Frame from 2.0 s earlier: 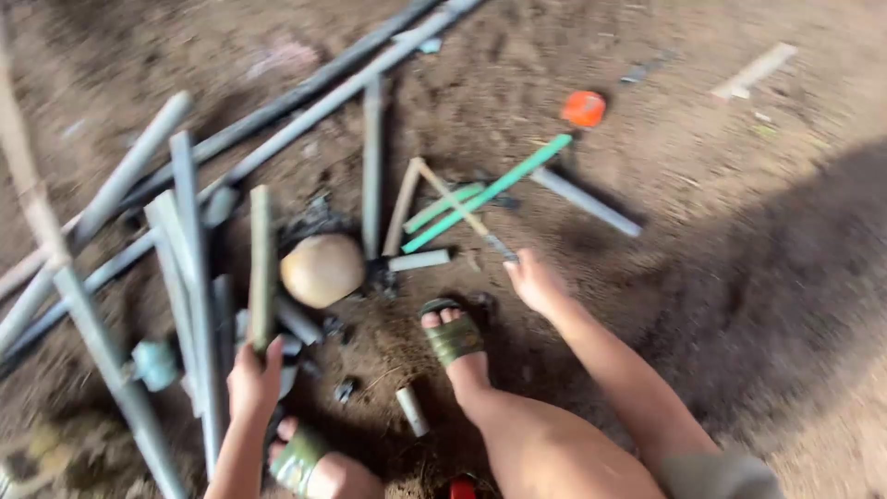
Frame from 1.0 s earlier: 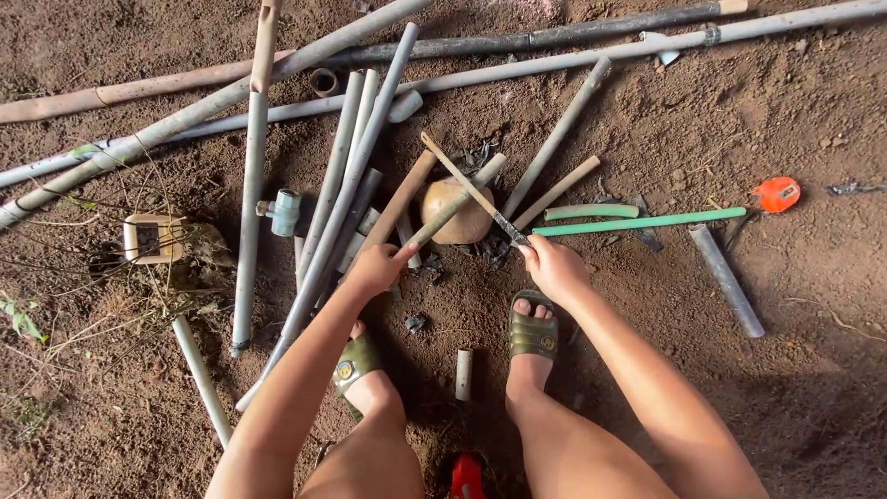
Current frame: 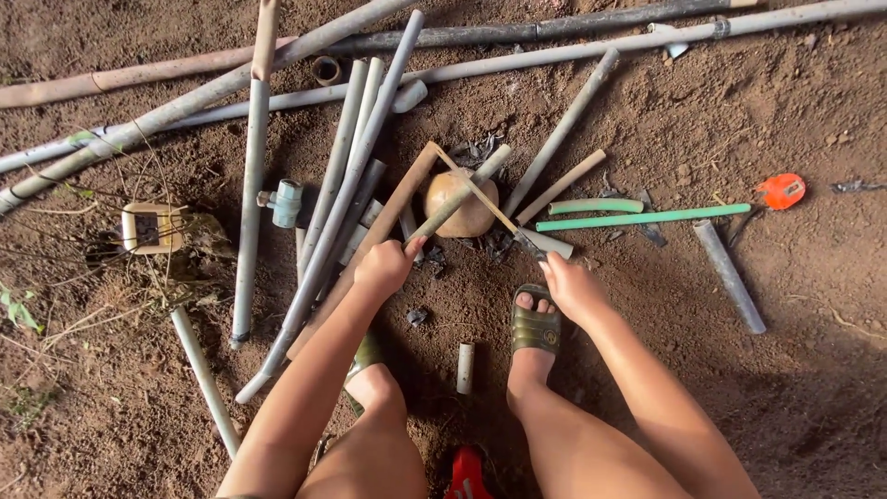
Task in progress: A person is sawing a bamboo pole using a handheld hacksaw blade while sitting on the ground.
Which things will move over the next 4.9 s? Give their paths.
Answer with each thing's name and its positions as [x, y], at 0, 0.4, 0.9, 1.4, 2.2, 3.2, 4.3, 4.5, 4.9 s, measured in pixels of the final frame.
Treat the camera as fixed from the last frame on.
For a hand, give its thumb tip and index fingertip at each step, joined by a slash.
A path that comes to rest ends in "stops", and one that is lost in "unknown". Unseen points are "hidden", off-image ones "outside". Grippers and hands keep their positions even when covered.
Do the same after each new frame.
hacksaw blade with taped handle: [488, 202] [500, 207] [492, 208] [466, 187] [487, 199] [521, 233] [519, 239] [549, 183] [484, 211]
right hand: [541, 267]/[548, 269] [555, 267]/[563, 268] [547, 278]/[549, 272] [519, 245]/[523, 246] [541, 254]/[548, 252] [579, 288]/[580, 282] [574, 291]/[563, 306] [584, 270]/[569, 279] [527, 270]/[533, 267]

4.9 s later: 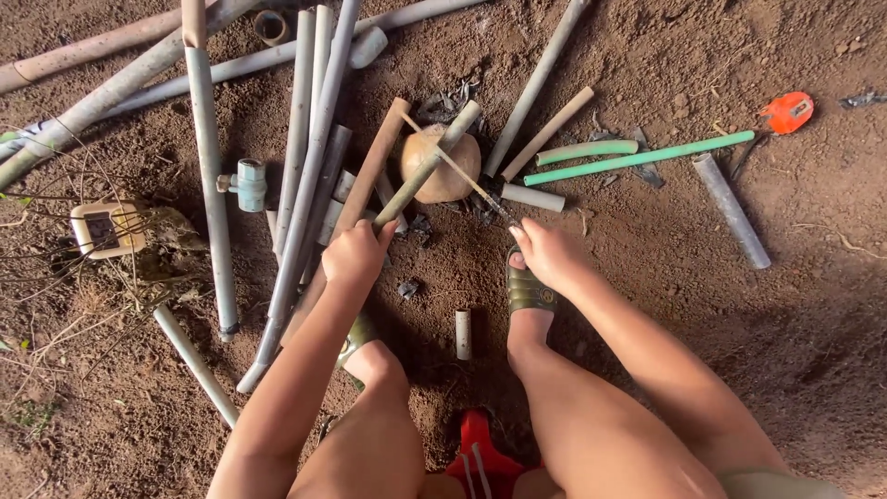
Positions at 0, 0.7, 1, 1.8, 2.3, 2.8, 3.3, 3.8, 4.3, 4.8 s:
hacksaw blade with taped handle: [462, 172] [459, 171] [468, 181] [491, 197] [508, 206] [506, 209] [504, 216] [484, 210] [468, 178] [463, 176]
left hand: [394, 224]/[366, 242] [393, 225]/[367, 245] [393, 208]/[374, 246] [383, 205]/[364, 242] [396, 216]/[374, 248] [399, 225]/[376, 254] stops
right hand: [513, 233]/[519, 228] [516, 234]/[520, 233] [527, 242]/[531, 235] [548, 256]/[554, 249] [577, 259]/[581, 251] [562, 265]/[569, 263] [555, 276]/[564, 272] [534, 261]/[539, 256] [531, 239]/[537, 241] [522, 234]/[533, 241]

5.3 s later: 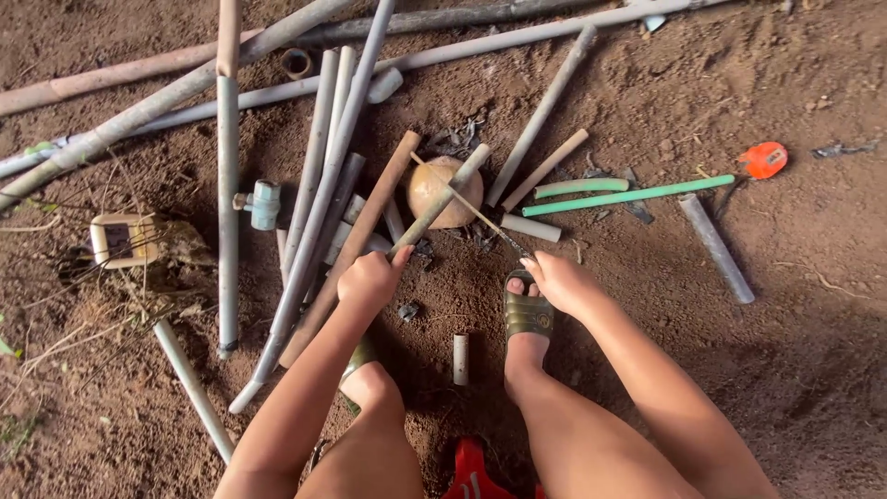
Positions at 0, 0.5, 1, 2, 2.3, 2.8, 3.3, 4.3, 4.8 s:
hacksaw blade with taped handle: [473, 208] [476, 205] [472, 200] [479, 213] [493, 224] [477, 214] [474, 209] [494, 229] [494, 229]
left hand: [409, 250]/[386, 276] [409, 245]/[383, 271] [406, 244]/[381, 264] [399, 248]/[373, 272] [400, 247]/[377, 272] [401, 252]/[380, 274] [402, 248]/[379, 272] [400, 244]/[373, 271] [391, 245]/[369, 270]
right hand: [526, 262]/[533, 275] [530, 252]/[534, 257] [529, 253]/[533, 267] [540, 270]/[545, 280] [546, 275]/[553, 277] [530, 268]/[535, 280] [530, 264]/[534, 277] [551, 279]/[556, 293] [548, 282]/[553, 291]

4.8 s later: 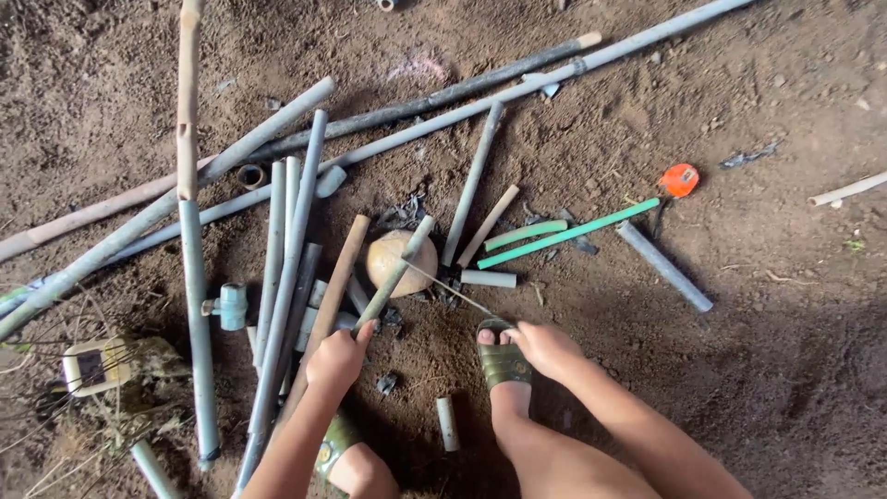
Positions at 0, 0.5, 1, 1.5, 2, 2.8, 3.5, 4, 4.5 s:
short grey-green pole: [391, 279] [397, 279] [402, 279] [410, 277] stops
hacksaw blade with taped handle: [456, 294] [442, 285] [433, 277] [433, 271] [431, 265] [468, 293] [467, 285] [435, 268] [438, 266]
left hand: [366, 323]/[349, 351] [376, 322]/[356, 349] [379, 320]/[361, 347] [385, 319]/[364, 346] [383, 318]/[367, 342] [389, 317]/[372, 345] [386, 309]/[371, 345] [381, 307]/[371, 339] [384, 318]/[365, 347]
right hand: [513, 336]/[523, 344] [496, 329]/[506, 336] [475, 320]/[487, 328] [482, 317]/[493, 330] [475, 319]/[484, 302] [515, 336]/[524, 331] [515, 332]/[523, 328] [483, 316]/[493, 315] [482, 313]/[492, 308]

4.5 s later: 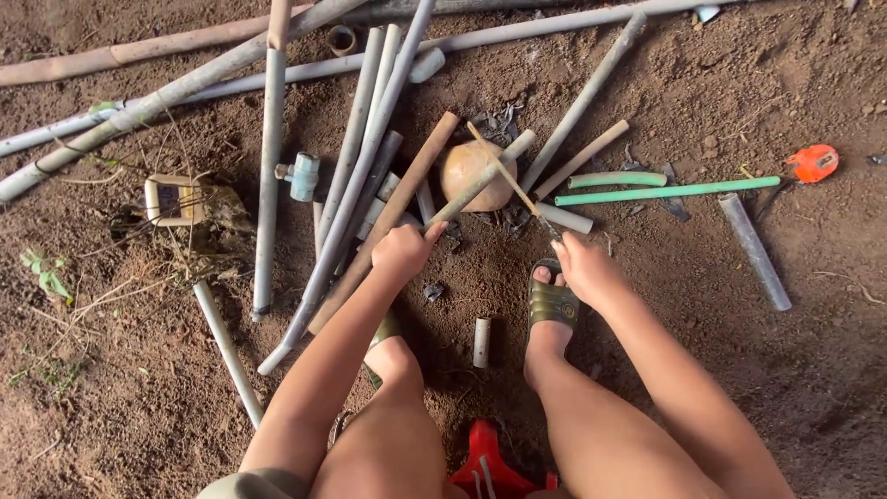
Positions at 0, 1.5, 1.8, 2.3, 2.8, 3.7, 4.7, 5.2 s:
hacksaw blade with taped handle: [514, 183] [507, 195] [528, 218] [534, 223] [528, 219] [504, 196] [504, 196] [524, 213]
right hand: [553, 246]/[561, 241] [555, 257]/[557, 247] [569, 271]/[576, 265] [576, 277]/[578, 274] [567, 273]/[572, 269] [550, 252]/[554, 247] [550, 254]/[557, 253] [566, 263]/[569, 258]

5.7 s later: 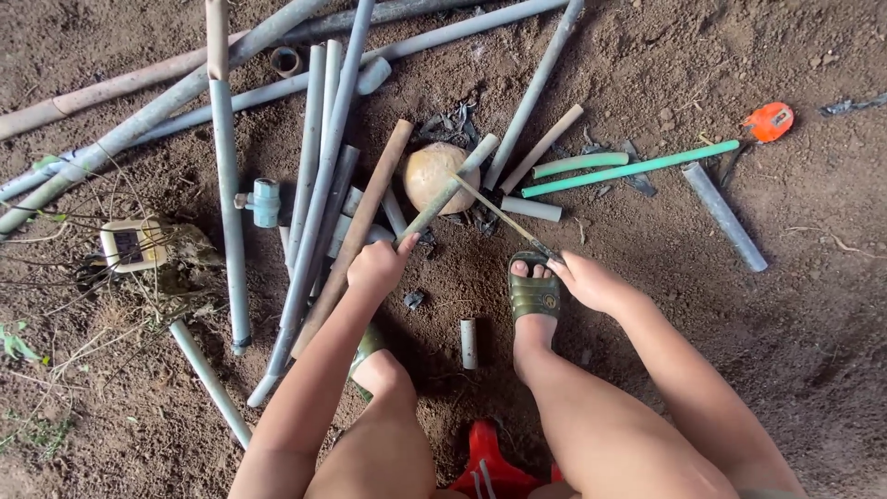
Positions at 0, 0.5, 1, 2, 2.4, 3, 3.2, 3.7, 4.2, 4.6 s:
hacksaw blade with taped handle: [506, 218] [475, 201] [461, 188] [502, 216] [489, 216] [501, 216] stops
right hand: [555, 263]/[559, 264] [528, 248]/[533, 240] [505, 233]/[515, 241] [550, 261]/[551, 281] [530, 264]/[541, 273] [550, 262]/[559, 268] [544, 248]/[551, 250] [553, 259]/[562, 258] [553, 256]/[560, 252] [553, 252]/[558, 253]

